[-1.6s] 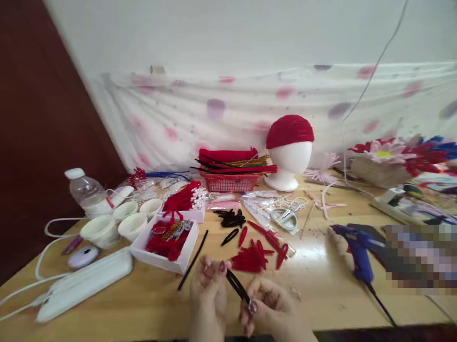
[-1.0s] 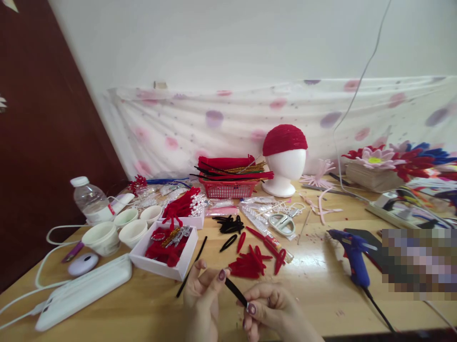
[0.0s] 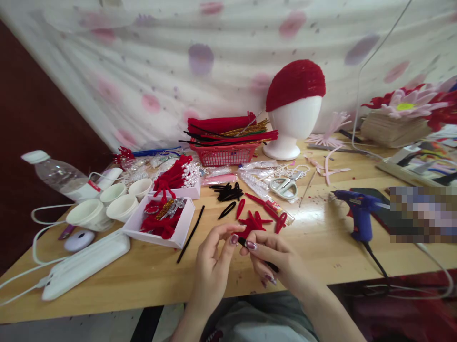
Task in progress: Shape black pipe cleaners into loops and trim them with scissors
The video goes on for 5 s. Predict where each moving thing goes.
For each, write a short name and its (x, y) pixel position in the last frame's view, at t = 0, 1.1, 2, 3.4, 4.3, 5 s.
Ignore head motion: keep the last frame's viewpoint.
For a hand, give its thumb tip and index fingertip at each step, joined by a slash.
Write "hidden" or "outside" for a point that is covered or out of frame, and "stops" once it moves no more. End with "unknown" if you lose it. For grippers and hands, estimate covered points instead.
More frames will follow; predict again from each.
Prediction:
black pipe cleaner: (257, 254) (275, 281) (272, 264) (258, 258) (257, 263) (258, 249)
left hand: (233, 232)/(237, 229) (260, 284)/(253, 294) (258, 263)/(254, 277) (250, 249)/(249, 268) (248, 254)/(248, 269) (239, 249)/(242, 268)
right hand: (246, 240)/(244, 254) (265, 277)/(263, 278) (262, 266)/(269, 281) (267, 267)/(263, 279) (266, 271)/(268, 288) (249, 243)/(263, 256)

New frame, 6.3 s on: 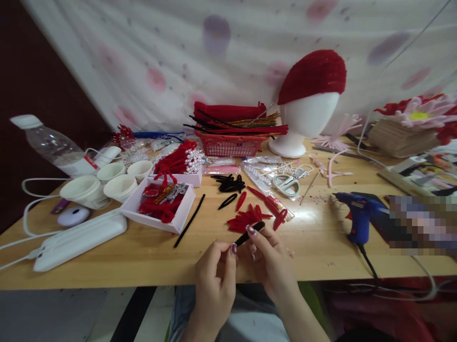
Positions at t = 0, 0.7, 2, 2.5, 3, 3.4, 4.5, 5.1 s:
black pipe cleaner: (249, 234) (252, 240) (245, 243) (246, 245) (240, 227) (222, 205) (216, 203) (216, 203)
black pipe cleaner: (190, 220) (190, 220) (190, 220) (190, 220) (190, 220) (196, 219) (260, 236) (249, 267)
left hand: (230, 248)/(236, 256) (225, 249)/(230, 262) (216, 241)/(222, 256) (219, 246)/(222, 260) (195, 236)/(196, 242) (176, 242)/(179, 242) (224, 237)/(215, 237) (231, 236)/(224, 231)
right hand: (248, 227)/(249, 235) (252, 232)/(246, 260) (260, 238)/(253, 252) (255, 236)/(262, 259) (250, 217)/(263, 243) (228, 188)/(233, 199) (275, 228)/(264, 222) (264, 242)/(258, 252)

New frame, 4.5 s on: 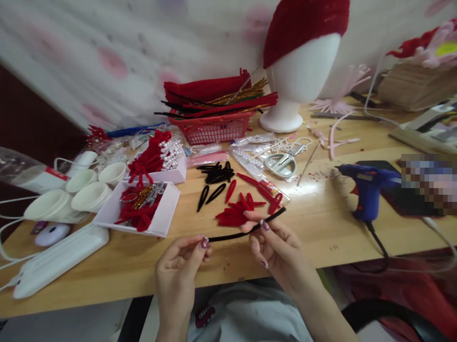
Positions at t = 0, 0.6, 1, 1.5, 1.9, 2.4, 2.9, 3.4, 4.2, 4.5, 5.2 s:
black pipe cleaner: (246, 233) (237, 275) (238, 279) (228, 273) (216, 264) (220, 254) (237, 254) (232, 263) (232, 259) (230, 262) (225, 247)
left hand: (207, 239)/(198, 239) (214, 238)/(205, 232) (225, 251)/(219, 240) (217, 244)/(199, 231) (202, 246)/(182, 235) (206, 239)/(191, 236) (227, 241)/(214, 248) (228, 242)/(211, 251) (231, 240)/(217, 248) (232, 241)/(216, 249) (216, 231)/(203, 251)
right hand: (261, 224)/(250, 217) (248, 244)/(245, 252) (234, 260)/(239, 270) (235, 284)/(240, 297) (233, 266)/(235, 283) (241, 256)/(243, 264) (257, 261)/(265, 257) (253, 270)/(273, 247) (267, 259)/(278, 260) (267, 263)/(279, 265) (254, 238)/(254, 246)

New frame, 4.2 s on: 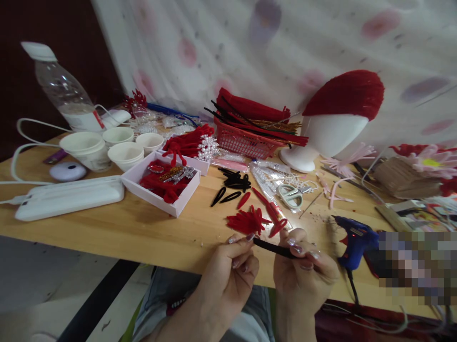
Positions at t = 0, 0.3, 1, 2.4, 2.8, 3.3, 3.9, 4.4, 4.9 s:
black pipe cleaner: (275, 249) (276, 250) (260, 240) (268, 255) (274, 269) (280, 270) (277, 268) (284, 271) (274, 249)
left hand: (252, 239)/(234, 242) (255, 240)/(234, 243) (246, 226)/(221, 240) (250, 242)/(259, 236) (250, 265)/(254, 274) (256, 255)/(249, 268) (265, 261)/(258, 268) (266, 264)/(254, 270) (266, 234)/(254, 245)
right hand: (300, 259)/(313, 261) (302, 261)/(317, 264) (275, 243)/(275, 250) (261, 245)/(254, 256) (263, 265)/(259, 273) (266, 265)/(272, 286) (270, 260)/(264, 275) (270, 265)/(267, 275) (274, 253)/(279, 270)

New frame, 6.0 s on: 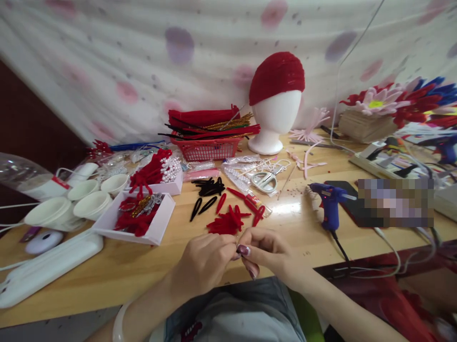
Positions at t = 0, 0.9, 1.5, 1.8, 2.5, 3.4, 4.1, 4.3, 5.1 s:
black pipe cleaner: (244, 252) (234, 259) (247, 255) (230, 252) (232, 243) (239, 238) (232, 231) (231, 237) (233, 239)
left hand: (231, 256)/(240, 255) (220, 259)/(230, 260) (222, 255)/(223, 273) (221, 246)/(222, 265) (225, 241)/(225, 252) (223, 233)/(216, 249) (217, 237)/(221, 261) (215, 239)/(216, 264) (212, 237)/(213, 263)
right hand: (240, 247)/(242, 257) (234, 257)/(237, 267) (231, 260)/(241, 264) (234, 259)/(234, 275) (244, 250)/(234, 261) (233, 241)/(237, 253) (248, 235)/(223, 251) (263, 224)/(241, 241) (246, 231)/(237, 230)

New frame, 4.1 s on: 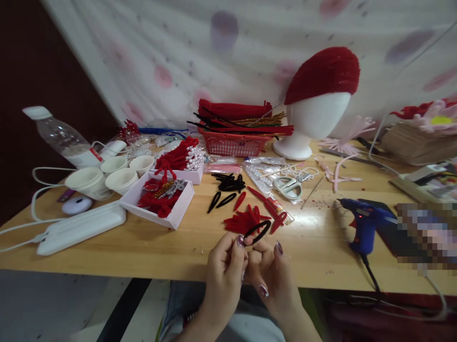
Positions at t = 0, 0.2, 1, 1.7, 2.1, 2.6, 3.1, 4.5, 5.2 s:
black pipe cleaner: (256, 233) (256, 239) (256, 241) (257, 243) (236, 230) (246, 243) (243, 236) (245, 244) (246, 240)
left hand: (241, 236)/(240, 260) (240, 237)/(234, 262) (236, 235)/(231, 260) (238, 239)/(235, 266) (218, 234)/(218, 256) (229, 237)/(226, 265) (223, 234)/(221, 261) (221, 234)/(220, 263) (228, 229)/(226, 255)
right hand: (276, 241)/(244, 251) (295, 233)/(267, 245) (272, 236)/(261, 232) (275, 236)/(265, 233) (318, 228)/(304, 224) (264, 233)/(254, 233) (286, 225)/(271, 231) (272, 227)/(257, 249) (259, 235)/(254, 229)

